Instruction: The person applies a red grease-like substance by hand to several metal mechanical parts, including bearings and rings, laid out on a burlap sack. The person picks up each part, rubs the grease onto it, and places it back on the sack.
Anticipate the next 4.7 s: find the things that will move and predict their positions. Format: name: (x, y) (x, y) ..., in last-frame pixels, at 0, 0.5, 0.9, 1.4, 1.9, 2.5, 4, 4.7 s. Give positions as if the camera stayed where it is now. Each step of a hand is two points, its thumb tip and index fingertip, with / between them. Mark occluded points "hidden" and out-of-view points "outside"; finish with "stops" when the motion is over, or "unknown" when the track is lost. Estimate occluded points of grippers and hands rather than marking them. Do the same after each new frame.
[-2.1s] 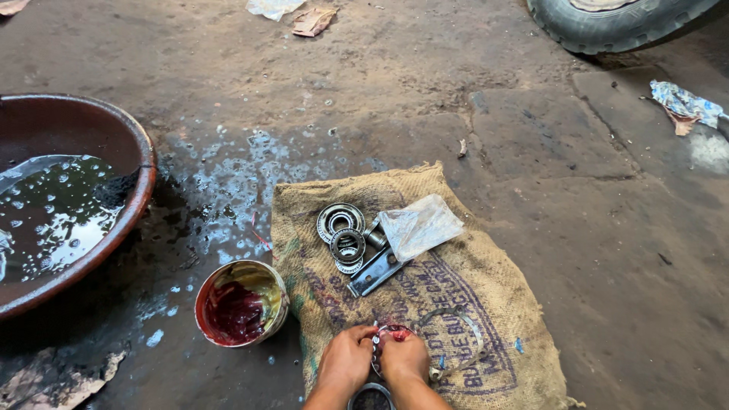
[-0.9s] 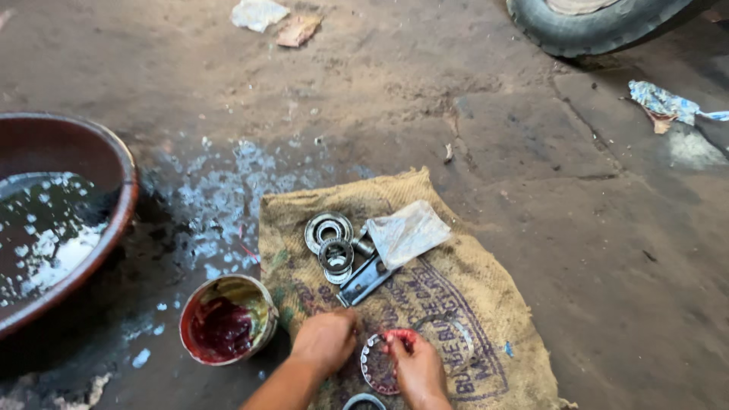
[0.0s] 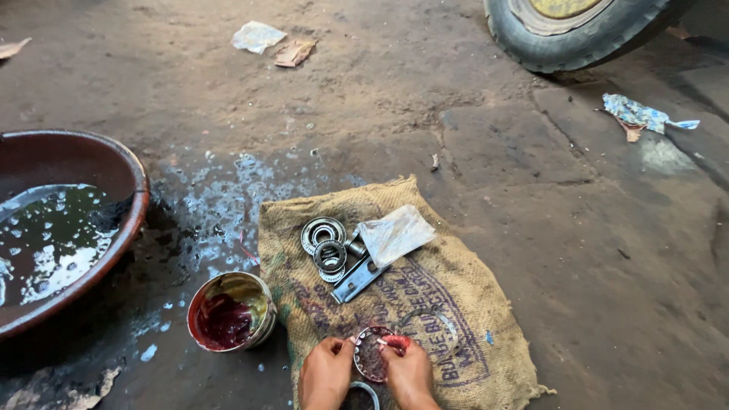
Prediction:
left hand: (349, 343)/(344, 349) (354, 344)/(354, 333) (356, 345)/(356, 333) (357, 345)/(357, 333) (356, 345)/(357, 332) (364, 346)/(355, 327) (375, 334)/(369, 325) (371, 333)/(368, 322)
right hand: (379, 345)/(382, 340) (375, 343)/(382, 344) (374, 341)/(380, 342) (373, 344)/(376, 342) (374, 342)/(381, 345) (406, 327)/(415, 322) (388, 333)/(387, 320) (388, 336)/(389, 321)

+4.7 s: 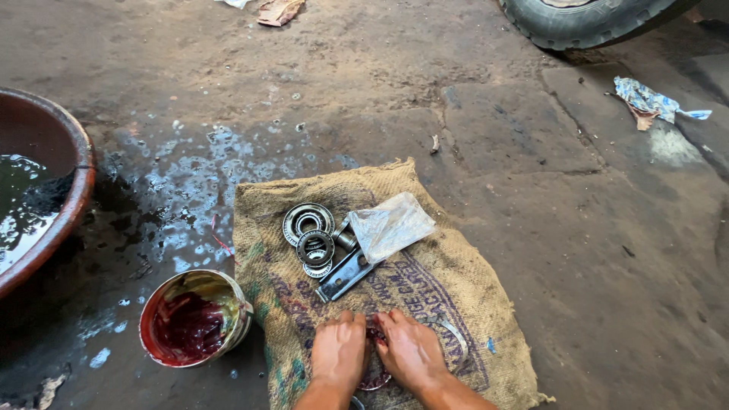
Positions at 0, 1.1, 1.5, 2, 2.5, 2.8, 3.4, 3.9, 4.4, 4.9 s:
greased roller bearing cage: (374, 358) (372, 354) (374, 357) (369, 355) (372, 358) (371, 357) (361, 350) (365, 340) (365, 337) (367, 334)
left hand: (361, 337)/(358, 325) (368, 338)/(359, 325) (366, 339)/(360, 323) (348, 335)/(349, 325) (346, 340)/(343, 332) (347, 340)/(345, 333) (351, 335)/(350, 328) (358, 331)/(354, 321) (357, 332)/(351, 322) (356, 324)/(351, 311)
right hand: (380, 343)/(381, 326) (377, 338)/(383, 319) (391, 320)/(396, 308) (367, 356)/(368, 348) (361, 359)/(368, 346) (361, 361)/(367, 345) (359, 356)/(365, 334) (360, 338)/(370, 325) (364, 322)/(364, 322) (364, 328)/(369, 328)

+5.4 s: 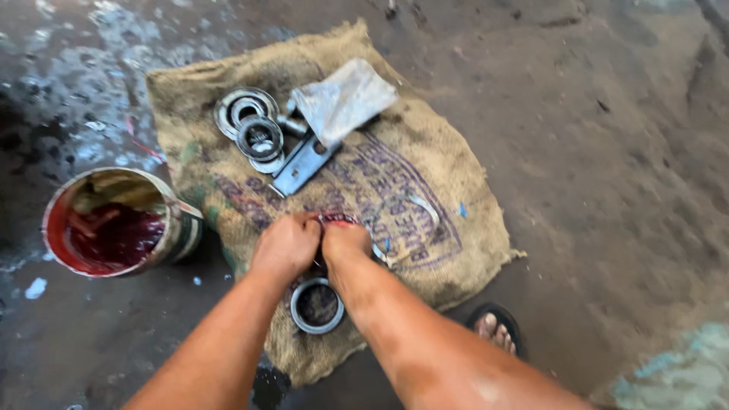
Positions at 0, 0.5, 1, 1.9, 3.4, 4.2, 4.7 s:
greased roller bearing cage: (334, 235) (336, 238) (331, 245) (330, 245) (330, 253) (322, 253) (326, 259)
left hand: (313, 221)/(313, 216) (311, 224)/(312, 216) (307, 235)/(309, 223) (304, 234)/(307, 222) (296, 228)/(292, 217) (281, 247)/(275, 246) (294, 263)/(284, 266)
right hand: (327, 226)/(327, 231) (322, 223)/(322, 225) (325, 232)/(326, 239) (327, 231)/(329, 238) (314, 310)/(322, 307) (335, 259)/(333, 255) (336, 251)/(335, 246)

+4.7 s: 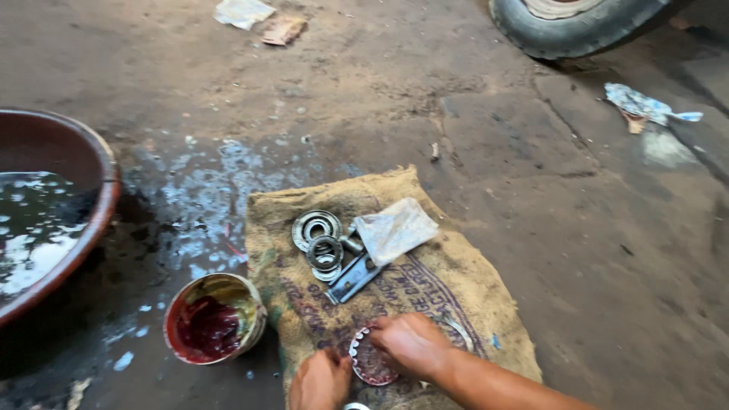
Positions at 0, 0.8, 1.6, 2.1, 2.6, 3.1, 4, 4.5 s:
steel bearing inner ring: (355, 408) (355, 408) (355, 408) (355, 408) (355, 408) (355, 408) (377, 360) (385, 346)
left hand: (347, 357)/(335, 359) (342, 353)/(333, 361) (343, 353)/(333, 361) (343, 354)/(333, 359) (344, 357)/(332, 363) (343, 351)/(332, 353) (334, 343)/(324, 349) (334, 348)/(324, 353)
right hand: (385, 350)/(383, 346) (380, 348)/(380, 349) (397, 353)/(390, 352) (405, 364)/(403, 359) (404, 361)/(402, 359) (421, 388)/(416, 385) (394, 393)/(390, 375) (395, 381)/(393, 365)

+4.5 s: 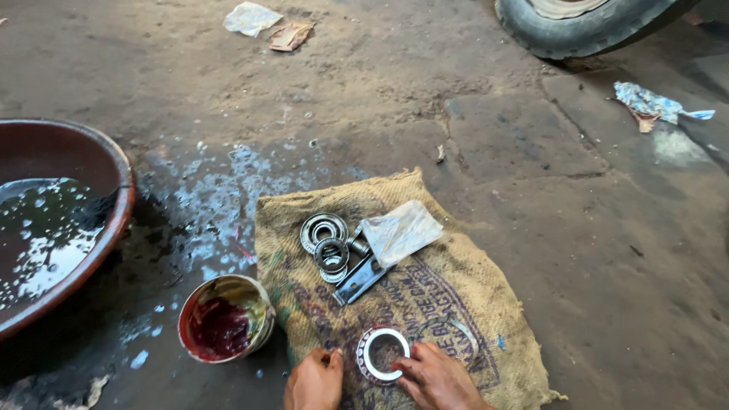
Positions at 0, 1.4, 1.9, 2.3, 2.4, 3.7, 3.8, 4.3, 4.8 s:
steel bearing inner ring: (386, 354) (375, 357) (381, 361) (379, 353) (377, 356) (376, 353) (376, 352) (352, 336) (353, 338)
left hand: (336, 356)/(326, 360) (363, 355)/(350, 352) (363, 349)/(350, 352) (363, 349)/(355, 351) (363, 347)/(352, 345) (374, 385)/(370, 369) (376, 377)/(371, 365) (361, 345)/(355, 338) (363, 347)/(355, 339)
right hand: (396, 389)/(395, 373) (380, 345)/(400, 336) (398, 335)/(406, 346) (402, 335)/(408, 341) (413, 331)/(410, 346) (412, 326)/(413, 324) (413, 324)/(413, 323) (398, 347)/(401, 325) (394, 344)/(397, 327)

